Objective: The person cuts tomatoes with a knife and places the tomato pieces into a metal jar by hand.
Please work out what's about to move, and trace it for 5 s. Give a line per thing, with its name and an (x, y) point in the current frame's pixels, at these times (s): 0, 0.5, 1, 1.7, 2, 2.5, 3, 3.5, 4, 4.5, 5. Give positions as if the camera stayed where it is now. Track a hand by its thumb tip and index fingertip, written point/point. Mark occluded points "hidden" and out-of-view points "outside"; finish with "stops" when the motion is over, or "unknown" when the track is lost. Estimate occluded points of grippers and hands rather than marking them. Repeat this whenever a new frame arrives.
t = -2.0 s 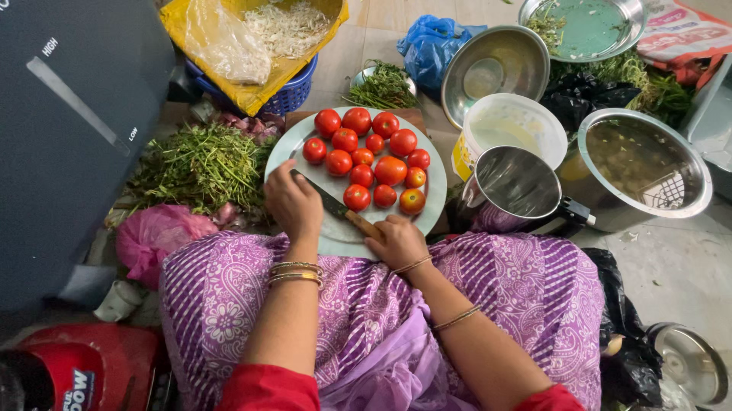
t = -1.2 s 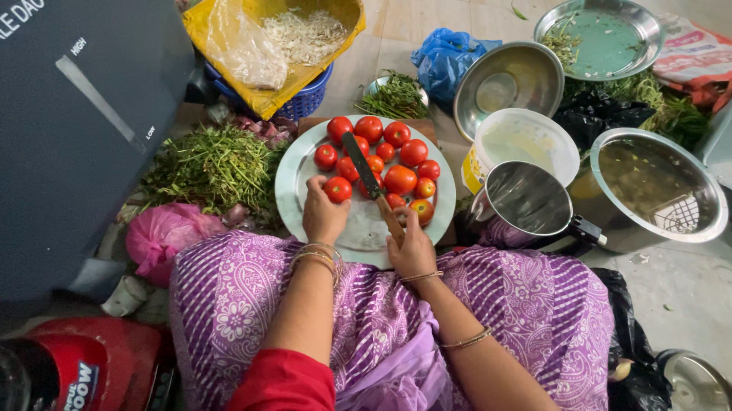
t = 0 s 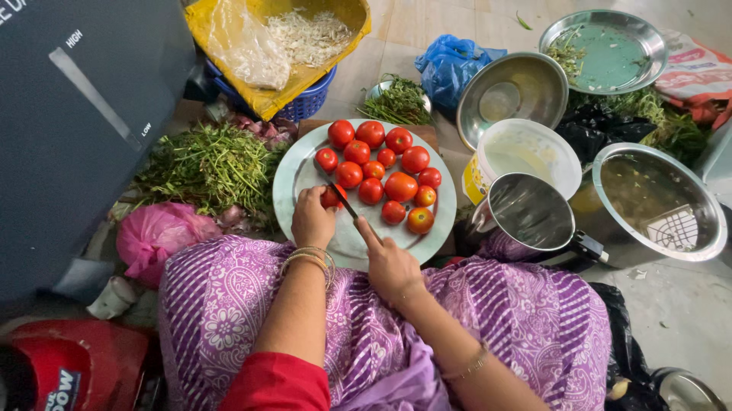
knife with wooden handle: (350, 211) (345, 211) (336, 207) (347, 214) (337, 197) (356, 210) (340, 219) (346, 207) (336, 214) (321, 201) (331, 214)
left hand: (335, 205)/(326, 190) (335, 204)/(324, 183) (341, 201)/(324, 187) (333, 200)/(324, 189) (328, 205)/(322, 186) (333, 203)/(323, 185) (325, 204)/(316, 185) (323, 206)/(313, 185) (317, 198)/(311, 186) (319, 208)/(307, 191) (326, 209)/(314, 194)
right hand: (370, 254)/(362, 217) (367, 262)/(358, 223) (353, 243)/(343, 208) (367, 258)/(359, 220) (361, 238)/(348, 197) (371, 257)/(368, 215) (354, 268)/(352, 227) (362, 260)/(362, 215) (353, 265)/(348, 222) (342, 239)/(329, 204) (354, 254)/(342, 221)

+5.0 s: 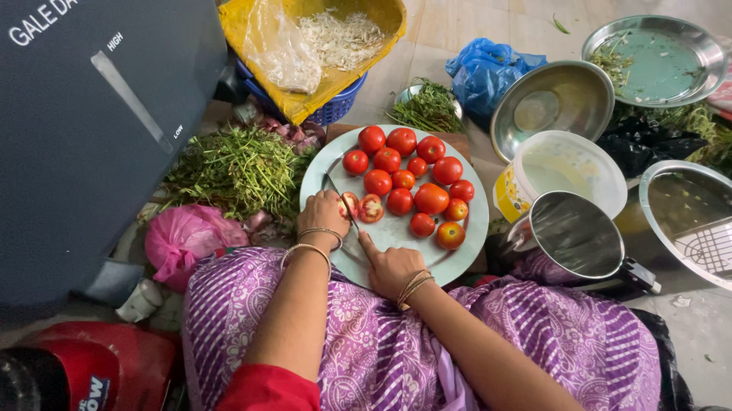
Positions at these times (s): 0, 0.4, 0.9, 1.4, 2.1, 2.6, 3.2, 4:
knife with wooden handle: (352, 223) (357, 220) (361, 224) (354, 218) (357, 214) (413, 193) (408, 203) (416, 195)
small round red tomato: (348, 205) (352, 214) (355, 209) (343, 208) (321, 187) (357, 211) (597, 227) (542, 228)
left hand: (347, 217)/(336, 201) (353, 227)/(343, 204) (346, 226)/(346, 202) (346, 216)/(339, 200) (332, 198)/(318, 180) (363, 224)/(357, 199) (594, 229)/(597, 201) (386, 231)/(357, 184)
right hand: (375, 267)/(363, 231) (374, 265)/(365, 225) (374, 274)/(372, 230) (371, 260)/(362, 222) (378, 265)/(371, 224) (413, 247)/(426, 202) (401, 246)/(413, 210) (405, 243)/(426, 202)

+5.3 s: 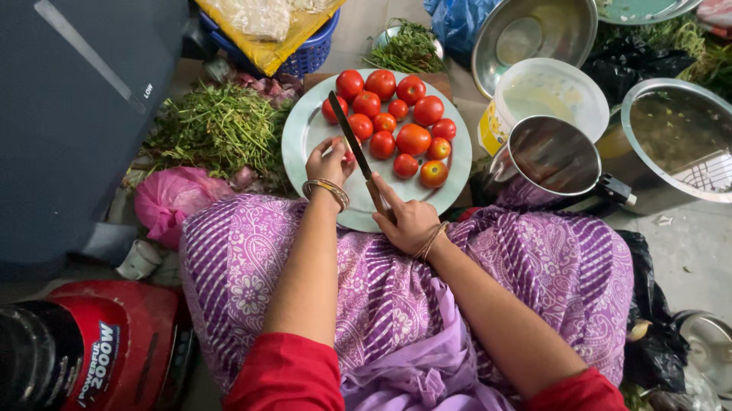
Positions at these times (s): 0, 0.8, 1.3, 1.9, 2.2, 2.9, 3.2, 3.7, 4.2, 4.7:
knife with wooden handle: (363, 163) (360, 161) (354, 180) (353, 178) (348, 178) (348, 188) (366, 157) (393, 156) (388, 149) (461, 147)
small tomato half: (343, 153) (348, 159) (345, 165) (340, 167) (344, 168) (333, 162) (341, 162) (358, 160) (610, 116) hidden
left hand: (342, 144)/(338, 139) (346, 159)/(341, 147) (339, 166)/(330, 154) (332, 167)/(329, 161) (335, 173)/(333, 166) (319, 163)/(316, 155) (335, 162)/(329, 153) (358, 164)/(357, 156) (602, 133)/(613, 80) (427, 141)/(421, 124)
right hand: (376, 218)/(377, 171) (369, 199)/(370, 155) (362, 225)/(363, 182) (364, 230)/(363, 185) (356, 216)/(354, 177) (366, 223)/(358, 187) (375, 212)/(379, 166) (395, 201)/(411, 157) (396, 195)/(409, 160) (436, 177)/(474, 150)

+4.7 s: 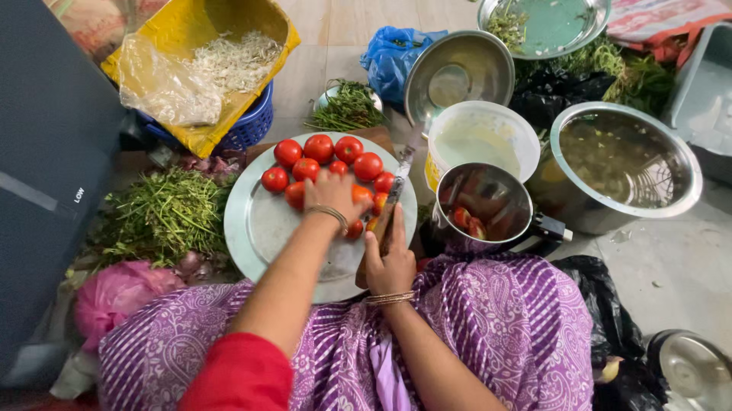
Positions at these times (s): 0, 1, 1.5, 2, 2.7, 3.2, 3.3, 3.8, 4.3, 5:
knife with wooden handle: (395, 194) (337, 232) (337, 232) (337, 232) (338, 225) (307, 211) (301, 221) (303, 225) (297, 220) (294, 224)
large oval red tomato: (360, 195) (246, 215) (237, 237) (232, 223) (273, 220) (281, 221) (278, 218) (274, 210) (276, 210) (279, 210)
left hand: (360, 194)/(351, 178) (262, 217)/(231, 201) (320, 208)/(295, 190) (293, 209)/(264, 198) (284, 228)/(261, 205) (296, 235)/(268, 212) (294, 234)/(267, 211) (285, 222)/(262, 199) stops
right hand: (366, 234)/(400, 202) (466, 199)/(479, 183) (531, 211)/(546, 209) (575, 224)/(570, 218) (314, 262)/(337, 232) (318, 256)/(324, 226) (315, 262)/(319, 229) (319, 267)/(310, 232) (315, 256)/(299, 224) (309, 263)/(299, 230)

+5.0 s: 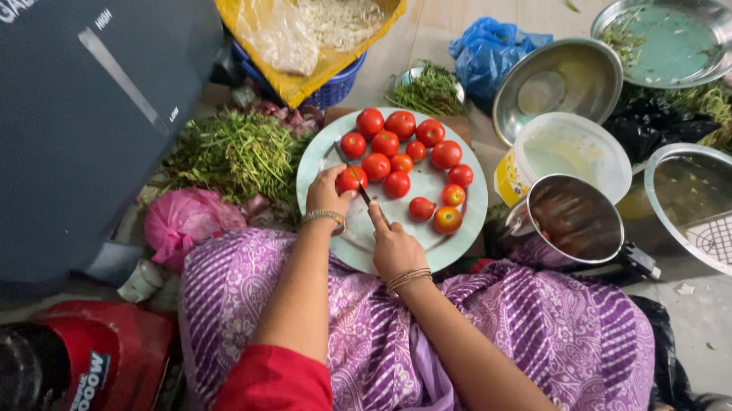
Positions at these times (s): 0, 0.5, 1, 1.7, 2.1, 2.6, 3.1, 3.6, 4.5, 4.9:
knife with wooden handle: (364, 196) (366, 207) (367, 219) (359, 204) (358, 209) (350, 200) (349, 205) (348, 204) (352, 213) (352, 211)
large oval red tomato: (351, 180) (355, 180) (334, 180) (333, 195) (337, 190) (337, 188) (335, 186) (338, 187) (337, 181) (345, 194)
left hand: (353, 192)/(342, 165) (359, 191)/(344, 168) (342, 191)/(332, 166) (337, 209)/(320, 180) (340, 206)/(331, 173) (340, 200)/(328, 176) (341, 198)/(326, 181) (340, 200)/(326, 181) (337, 197)/(324, 169) (349, 212)/(338, 166)
right hand: (377, 236)/(375, 203) (381, 246)/(375, 211) (389, 266)/(380, 227) (367, 242)/(365, 212) (364, 250)/(366, 214) (359, 238)/(358, 203) (359, 246)/(356, 212) (355, 244)/(353, 211) (361, 258)/(360, 225) (359, 253)/(358, 220)

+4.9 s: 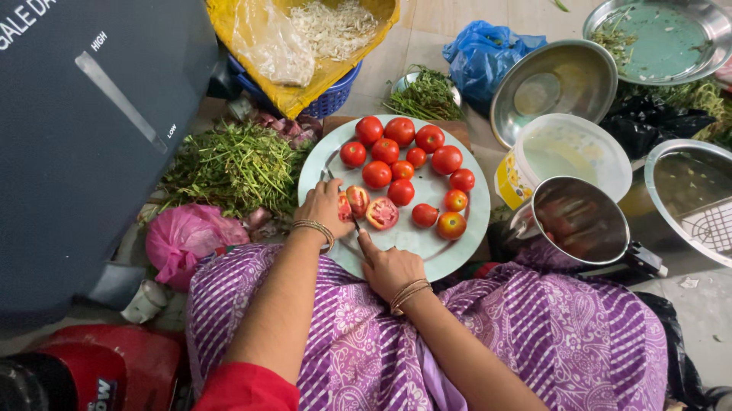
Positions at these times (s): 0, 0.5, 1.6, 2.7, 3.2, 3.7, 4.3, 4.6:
knife with wooden handle: (355, 223) (355, 222) (426, 209) (425, 200) (404, 202) (377, 210) (371, 197) (369, 220)
large oval red tomato: (347, 204) (341, 206) (360, 203) (554, 238) stops
large tomato half: (382, 213) (382, 213) (382, 213) (382, 213) (380, 213) (348, 189) (357, 188) (350, 196)
left hand: (352, 224)/(339, 178) (342, 226)/(333, 191) (362, 228)/(357, 180) (382, 172)/(377, 154) (381, 223)/(372, 203) (351, 190)/(340, 181) (356, 193)/(347, 181) (341, 192)/(336, 185)
right hand: (365, 265)/(362, 232) (368, 263)/(366, 229) (419, 249)/(436, 209) (433, 231)/(427, 211) (416, 239)/(409, 219) (392, 255)/(394, 219) (381, 231)/(381, 198) (381, 258)/(382, 226)

